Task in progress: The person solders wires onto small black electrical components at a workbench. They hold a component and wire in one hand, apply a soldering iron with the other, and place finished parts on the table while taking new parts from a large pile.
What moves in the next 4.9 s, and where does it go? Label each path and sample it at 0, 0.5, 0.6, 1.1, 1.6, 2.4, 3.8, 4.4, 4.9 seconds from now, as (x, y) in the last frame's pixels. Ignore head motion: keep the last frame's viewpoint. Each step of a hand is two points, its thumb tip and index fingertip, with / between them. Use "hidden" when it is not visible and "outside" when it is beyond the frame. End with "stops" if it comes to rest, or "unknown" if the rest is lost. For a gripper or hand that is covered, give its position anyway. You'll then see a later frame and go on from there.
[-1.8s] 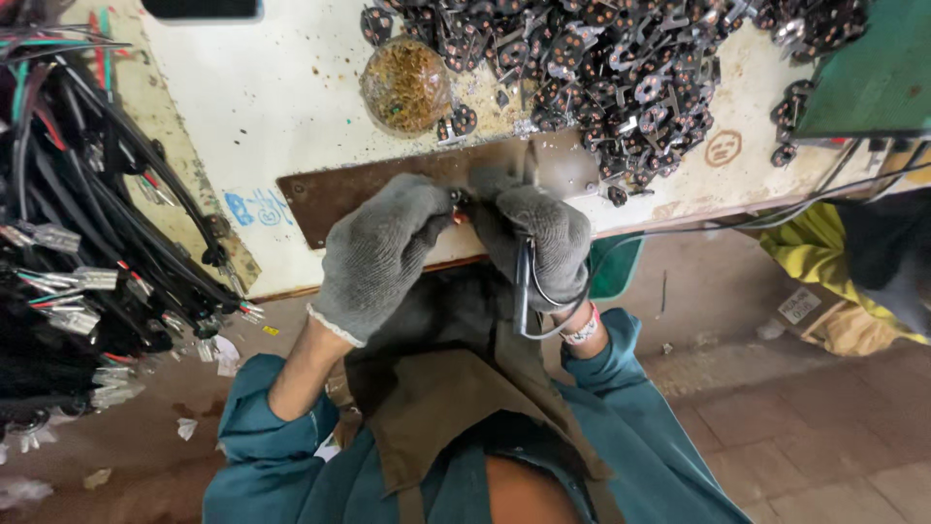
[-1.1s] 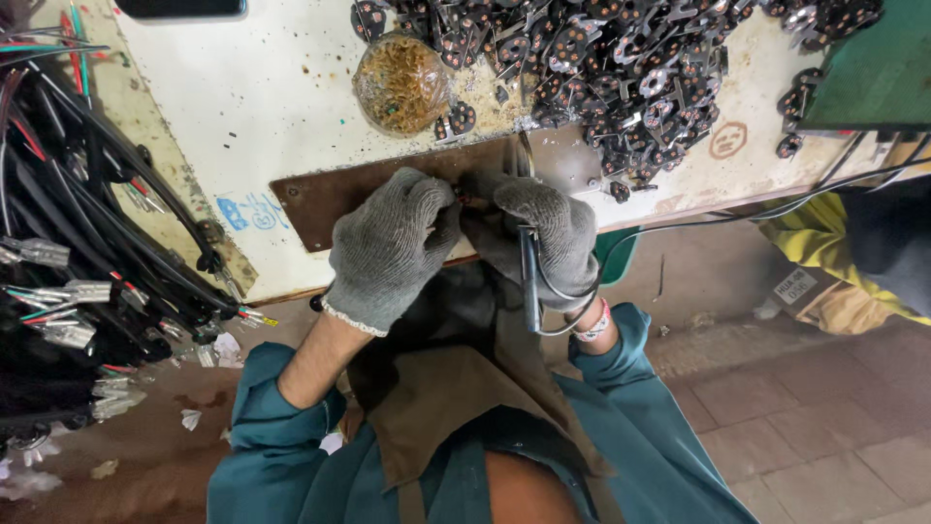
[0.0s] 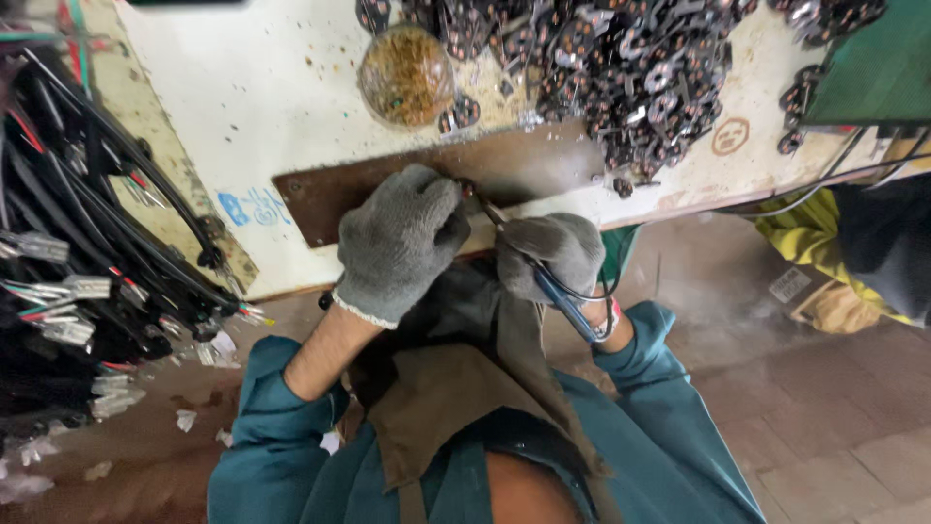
soldering iron with blue handle: (535, 266) (521, 277) (536, 267) (526, 270) (577, 215) (567, 229) (541, 243) (559, 227) (514, 262)
black cable with coloured wire ends: (396, 245) (397, 240) (396, 244) (398, 244) (397, 245) (370, 242) (355, 271) hidden hidden
black cable with coloured wire ends: hidden hidden hidden hidden hidden hidden hidden (100, 174) (387, 285)
small round black switch component: (465, 189) (463, 187) (464, 189) (465, 194) (464, 189) (432, 191) (438, 208) hidden hidden
left hand: (457, 212)/(451, 201) (460, 214)/(453, 198) (460, 211)/(454, 200) (461, 220)/(457, 200) (460, 211)/(460, 194) (427, 215)/(419, 209) (389, 239)/(377, 202) (155, 203)/(116, 175) (428, 270)/(429, 256)
right hand: (498, 249)/(500, 241) (504, 272)/(500, 249) (508, 263)/(505, 241) (498, 269)/(502, 256) (554, 189)/(549, 187) (533, 187)/(570, 178) (503, 193)/(534, 189) (519, 193)/(552, 186) (484, 233)/(496, 229)

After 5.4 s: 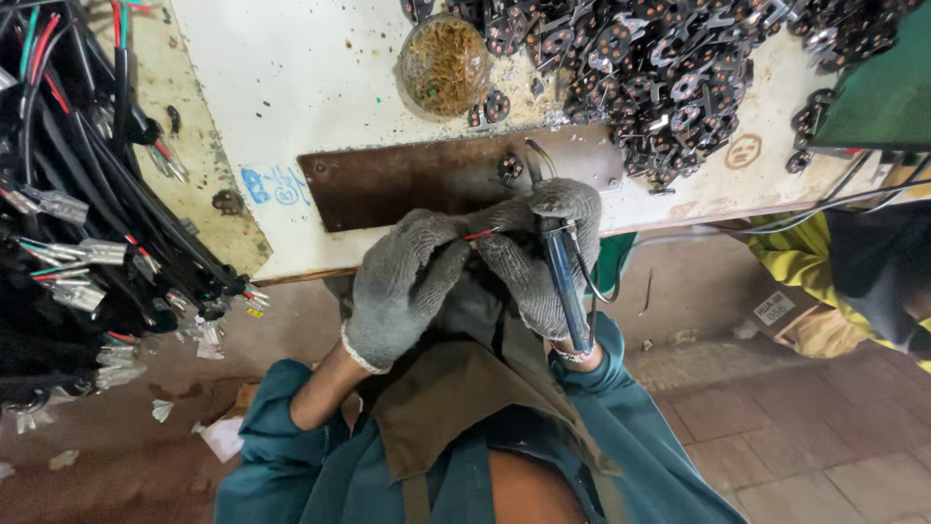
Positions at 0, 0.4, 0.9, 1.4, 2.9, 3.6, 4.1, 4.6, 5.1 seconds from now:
soldering iron with blue handle: (556, 245) (561, 249) (558, 248) (548, 225) (541, 267) (539, 264) (524, 269) (554, 255) (504, 277)
black cable with coloured wire ends: (410, 269) (415, 273) (419, 274) (379, 175) (387, 236) (391, 237) (390, 236) (392, 233) (404, 237)
small round black switch component: (509, 169) (509, 169) (509, 169) (502, 171) (478, 183) stops
left hand: (459, 252)/(459, 233) (466, 260)/(461, 245) (468, 253)/(467, 248) (441, 129)/(419, 117) (465, 208)/(461, 190) (477, 217)/(471, 185) (476, 221)/(468, 192) (474, 212)/(465, 187) (476, 193)/(465, 191)
right hand: (485, 246)/(503, 222) (482, 247)/(511, 226) (488, 241)/(506, 228) (497, 198)/(528, 190) (517, 255)/(518, 236) (515, 236)/(515, 231) (497, 253)/(507, 238) (540, 246)/(534, 222) (494, 250)/(494, 240)

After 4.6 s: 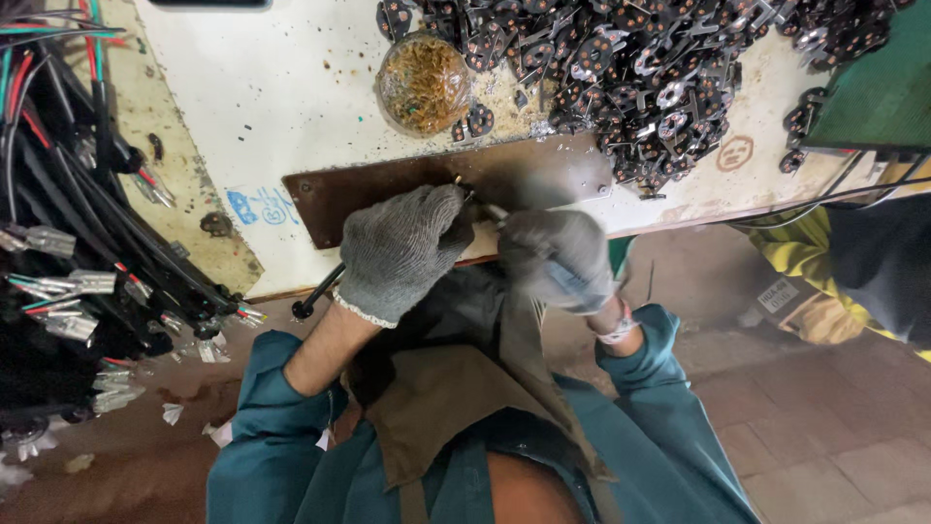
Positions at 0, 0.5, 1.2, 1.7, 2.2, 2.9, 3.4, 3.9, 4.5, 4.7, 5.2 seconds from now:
soldering iron with blue handle: (545, 262) (498, 282) (552, 253) (540, 271) (549, 271) (552, 254) (532, 290) (547, 260) (570, 240) (526, 251) (524, 247)
black cable with coloured wire ends: (383, 246) (394, 251) (399, 257) (404, 267) (404, 280) (404, 276) (402, 282) (410, 279) (341, 229) (391, 281) (398, 257)
small round black switch component: (468, 195) (466, 192) (467, 173) (480, 192) (477, 220) (464, 198) (468, 229) (470, 206) (342, 99) (446, 204) (465, 200)
left hand: (464, 222)/(454, 197) (464, 205)/(453, 203) (456, 236)/(457, 218) (457, 243)/(459, 230) (459, 254)/(460, 258) (458, 258)/(456, 244) (453, 257)/(456, 255) (463, 247)/(459, 246) (396, 169)/(384, 160) (447, 252)/(447, 236) (455, 219)/(447, 204)
right hand: (531, 253)/(525, 229) (487, 255)/(487, 245) (481, 231)/(493, 221) (490, 248)/(491, 234) (470, 266)/(477, 242) (471, 255)/(483, 234) (483, 265)/(485, 235) (469, 253)/(500, 239) (512, 215)/(516, 194) (474, 229)/(500, 213) (483, 226)/(506, 214)

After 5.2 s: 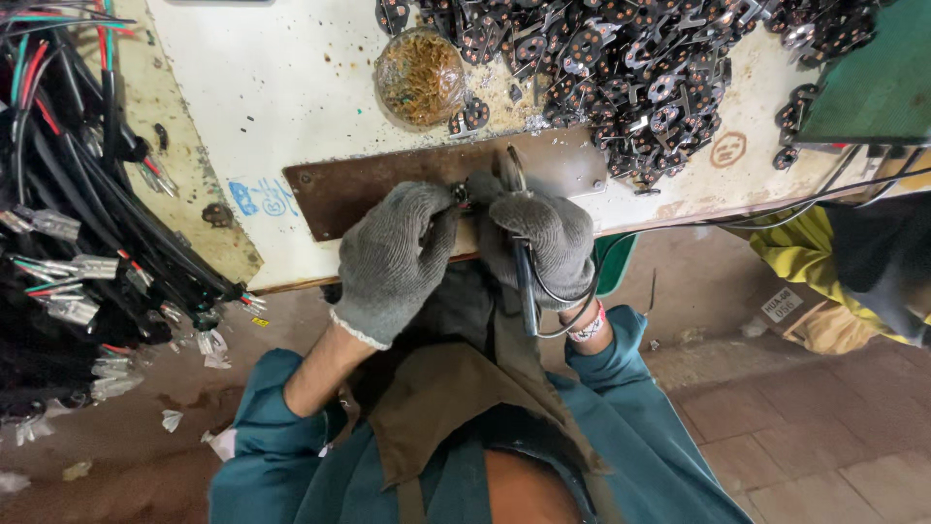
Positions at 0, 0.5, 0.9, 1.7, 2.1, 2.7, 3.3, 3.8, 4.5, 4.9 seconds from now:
soldering iron with blue handle: (521, 242) (522, 237) (540, 272) (515, 283) (538, 267) (526, 269) (530, 272) (573, 259) (598, 227) (487, 255)
black cable with coloured wire ends: (396, 250) (395, 241) (395, 243) (395, 245) (396, 245) (398, 242) (398, 244) (359, 243) stops
small round black switch component: (461, 194) (470, 186) (470, 194) (468, 193) (473, 195) (468, 190) (472, 194) (427, 191) stops
small round black switch component: hidden hidden hidden hidden hidden hidden hidden hidden (532, 128) (520, 143)
left hand: (452, 213)/(443, 197) (458, 212)/(453, 192) (456, 211)/(451, 194) (468, 226)/(458, 205) (468, 221)/(460, 202) (467, 224)/(460, 201) (464, 222)/(454, 201) (420, 208)/(413, 200) stops
right hand: (480, 222)/(502, 208) (472, 230)/(499, 204) (508, 249)/(511, 231) (499, 281)/(503, 255) (501, 250)/(511, 236) (497, 260)/(503, 239) (501, 250)/(503, 238) (523, 210)/(544, 204) (545, 175)/(578, 151) (484, 225)/(477, 195)

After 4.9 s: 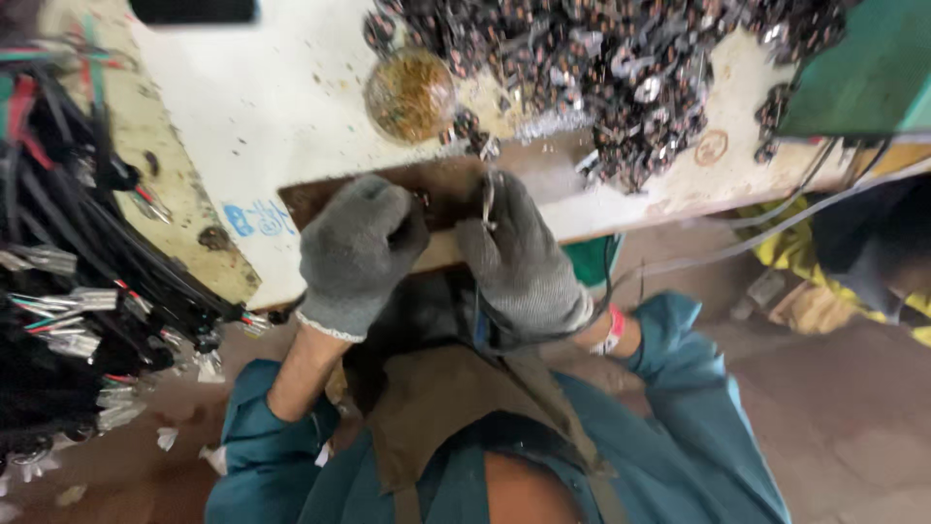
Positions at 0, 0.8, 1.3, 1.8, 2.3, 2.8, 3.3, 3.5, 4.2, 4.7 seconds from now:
soldering iron with blue handle: (483, 262) (563, 241) (586, 238) (572, 235) (575, 252) (518, 278) (541, 250) (540, 253) (553, 264) (552, 275)
black cable with coloured wire ends: (352, 259) (385, 260) (414, 254) hidden hidden hidden hidden hidden hidden hidden
black cable with coloured wire ends: hidden hidden hidden hidden (123, 370) (397, 288) (402, 280) (405, 285) (408, 295) (406, 300)
small round black switch component: (419, 201) (467, 208) hidden hidden hidden hidden hidden hidden hidden hidden
small round black switch component: (510, 153) (489, 177) stops
left hand: (413, 212)/(405, 210) (462, 239)/(449, 221) (438, 273)/(440, 244) (160, 251)/(106, 247) (219, 308)/(189, 275) (436, 283)/(431, 270) (447, 264)/(445, 248) (452, 270)/(445, 248) (446, 266)/(443, 253) (449, 284)/(446, 267)
right hand: (478, 233)/(470, 204) (511, 222)/(517, 206) (556, 197)/(552, 206) (536, 197)/(570, 192) (554, 221)/(563, 203) (514, 226)/(522, 208) (468, 256)/(486, 234) (465, 260)/(481, 243) (476, 258)/(485, 243) (474, 263)/(480, 258)

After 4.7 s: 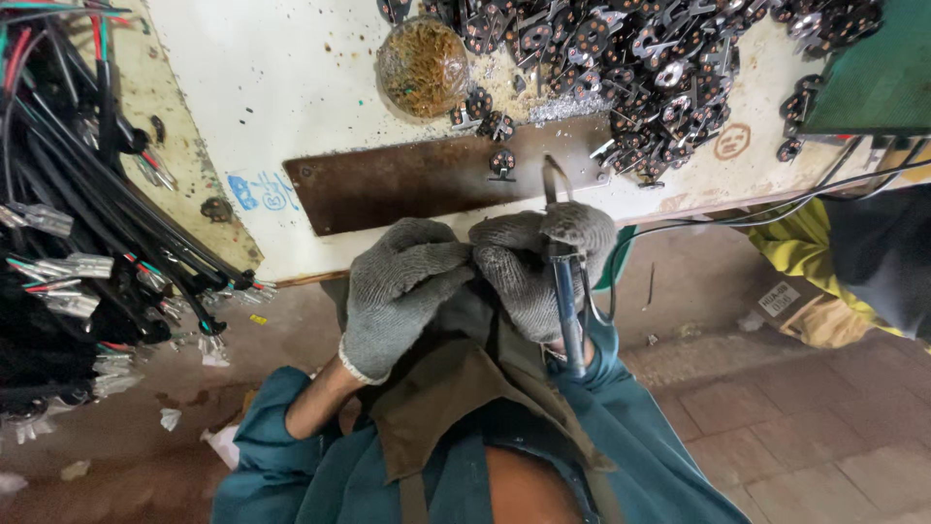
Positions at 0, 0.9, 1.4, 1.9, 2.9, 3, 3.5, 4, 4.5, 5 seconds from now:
soldering iron with blue handle: (561, 265) (573, 258) (563, 232) (553, 265) (529, 266) (527, 265) (535, 263) (528, 265) (570, 266) (539, 258)
black cable with coloured wire ends: (410, 284) (394, 261) (374, 243) (389, 238) (385, 236) (386, 234) (385, 236) (387, 234) (380, 239) (398, 248)
small round black switch component: (502, 163) (502, 163) (499, 170) (474, 176) (476, 179) (474, 175) (477, 186) (479, 183) (462, 180) (464, 182)
left hand: (455, 270)/(453, 252) (440, 220)/(430, 216) (443, 177)/(421, 171) (460, 202)/(456, 189) (468, 203)/(460, 182) (468, 201)/(461, 178) (467, 200)/(457, 189) (470, 200)/(460, 185) (461, 203)/(449, 198) (466, 202)/(451, 191)
right hand: (481, 250)/(488, 244) (503, 206)/(522, 212) (497, 202)/(537, 182) (508, 229)/(536, 213) (504, 241)/(506, 228) (506, 243)/(509, 228) (495, 261)/(500, 244) (507, 238)/(507, 224) (519, 237)/(518, 223) (474, 250)/(482, 242)

